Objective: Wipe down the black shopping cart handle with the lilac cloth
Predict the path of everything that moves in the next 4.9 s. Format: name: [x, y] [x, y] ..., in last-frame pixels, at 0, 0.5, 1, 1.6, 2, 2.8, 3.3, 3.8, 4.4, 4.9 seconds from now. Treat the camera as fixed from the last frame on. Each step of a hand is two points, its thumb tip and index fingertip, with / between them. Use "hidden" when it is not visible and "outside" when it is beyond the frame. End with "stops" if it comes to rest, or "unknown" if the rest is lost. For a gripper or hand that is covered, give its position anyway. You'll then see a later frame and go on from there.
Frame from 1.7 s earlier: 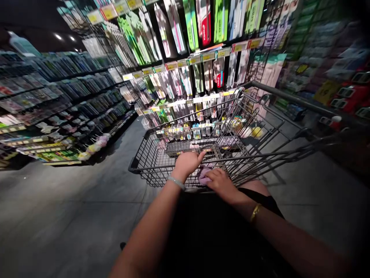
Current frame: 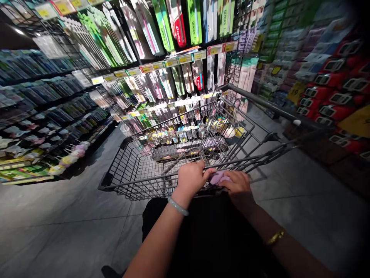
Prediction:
lilac cloth: [219, 178] [224, 177] [231, 175] [241, 174] [246, 173] [247, 175] [259, 174] [248, 171] [225, 177] [216, 177]
black wire shopping cart: [188, 151] [189, 151] [188, 152] [183, 154] [184, 154] [176, 162] [176, 162] [176, 163] [160, 164] [160, 163]
left hand: [215, 168]/[202, 171] [212, 168]/[197, 172] [210, 169]/[196, 173] [206, 171]/[192, 174] [200, 177]/[187, 180] [225, 166]/[217, 168] [234, 172]/[213, 179] [224, 175]/[204, 182] [200, 176]/[191, 180] [198, 175]/[196, 174]
right hand: [222, 184]/[220, 186] [229, 183]/[227, 183] [235, 181]/[233, 181] [252, 176]/[242, 176] [254, 173]/[249, 174] [263, 178]/[252, 179] [281, 183]/[269, 174] [242, 181]/[262, 174] [236, 182]/[237, 178] [222, 185]/[222, 181]

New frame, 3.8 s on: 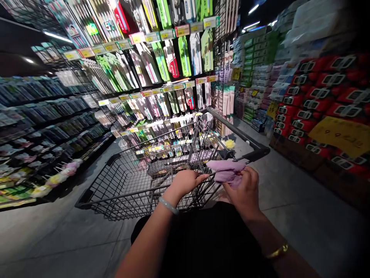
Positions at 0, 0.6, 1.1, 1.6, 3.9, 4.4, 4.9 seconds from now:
lilac cloth: [227, 171] [210, 177] [205, 179] [193, 189] [186, 190] [179, 191] [171, 193]
black wire shopping cart: [171, 168] [157, 170] [157, 170] [156, 171] [159, 168] [160, 169] [162, 170]
left hand: [209, 175]/[195, 185] [190, 178]/[183, 184] [189, 179]/[188, 179] [188, 170]/[186, 178] [177, 176]/[174, 180] [180, 174]/[184, 171] [156, 182]/[154, 190]
right hand: [224, 180]/[237, 172] [220, 181]/[219, 177] [210, 186]/[209, 182] [195, 196]/[193, 190] [183, 190]/[180, 186] unknown

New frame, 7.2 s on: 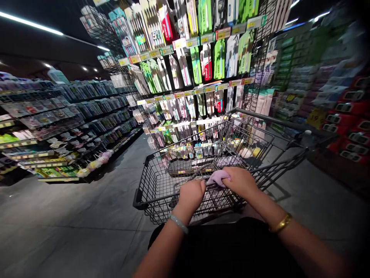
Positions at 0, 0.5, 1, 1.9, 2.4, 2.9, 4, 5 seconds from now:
lilac cloth: [218, 178] [228, 173] [207, 184] [196, 190] [192, 189] [193, 182] [190, 203] [187, 190]
black wire shopping cart: [213, 170] [220, 170] [229, 170] [234, 168] [232, 168] [231, 168] [228, 167] [225, 164]
left hand: [200, 180]/[197, 187] [181, 183]/[178, 193] [192, 182]/[188, 190] [187, 190]/[185, 193] [186, 188]/[183, 193] [181, 182]/[181, 189] [174, 185]/[176, 192] [169, 183]/[170, 190]
right hand: [225, 178]/[226, 179] [231, 175]/[232, 176] [213, 186]/[213, 183] [196, 196]/[193, 187] [191, 187]/[189, 177] [192, 182]/[189, 173] [181, 193]/[180, 188] [187, 193]/[186, 184]

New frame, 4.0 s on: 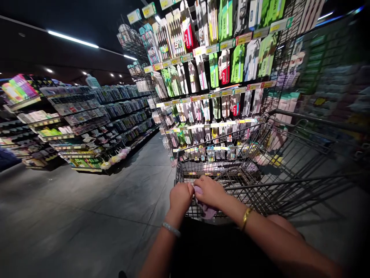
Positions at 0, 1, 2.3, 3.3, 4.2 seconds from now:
lilac cloth: [205, 202] [201, 189] [209, 191] [227, 193] [270, 213]
black wire shopping cart: [245, 171] [242, 169] [243, 168] [241, 168] [235, 176]
left hand: [189, 184]/[190, 191] [184, 181]/[184, 188] [179, 180]/[178, 186] [206, 174]/[202, 181] [191, 175]/[189, 184]
right hand: [196, 192]/[194, 186] [202, 193]/[201, 183] [202, 182]/[206, 182] [223, 177]/[226, 178] [251, 189]/[255, 189]

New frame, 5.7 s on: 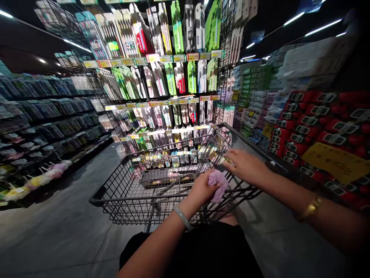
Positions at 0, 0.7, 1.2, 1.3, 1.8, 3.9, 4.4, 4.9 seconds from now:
lilac cloth: [218, 184] [221, 178] [216, 156] [214, 157] [219, 149] [216, 155] [207, 165] [207, 164]
black wire shopping cart: [182, 181] [188, 174] [189, 170] [188, 168] [187, 169] [181, 171] stops
left hand: [220, 184]/[217, 171] [222, 177]/[219, 172] [216, 154]/[212, 152] [215, 159]/[210, 155] [221, 148]/[216, 142] [217, 151]/[212, 149] [210, 168]/[205, 161] [211, 168]/[205, 162]
right hand: [224, 161]/[225, 158] [237, 170]/[238, 157] [235, 173]/[236, 162] [235, 172]/[236, 163] [236, 173]/[236, 162] [222, 145]/[220, 144] [220, 147]/[222, 146] [219, 148]/[222, 147]

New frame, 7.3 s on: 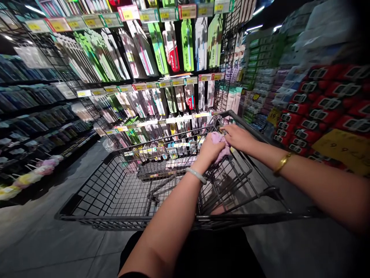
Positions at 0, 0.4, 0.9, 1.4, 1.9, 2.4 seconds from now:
lilac cloth: hidden [213, 152] [220, 153] [224, 158] [221, 152] [222, 148]
right hand: [227, 135]/[221, 129] [223, 132]/[217, 125] [219, 131]/[220, 136] [219, 130]/[222, 137] [218, 130]/[221, 136] [224, 119]/[217, 129]

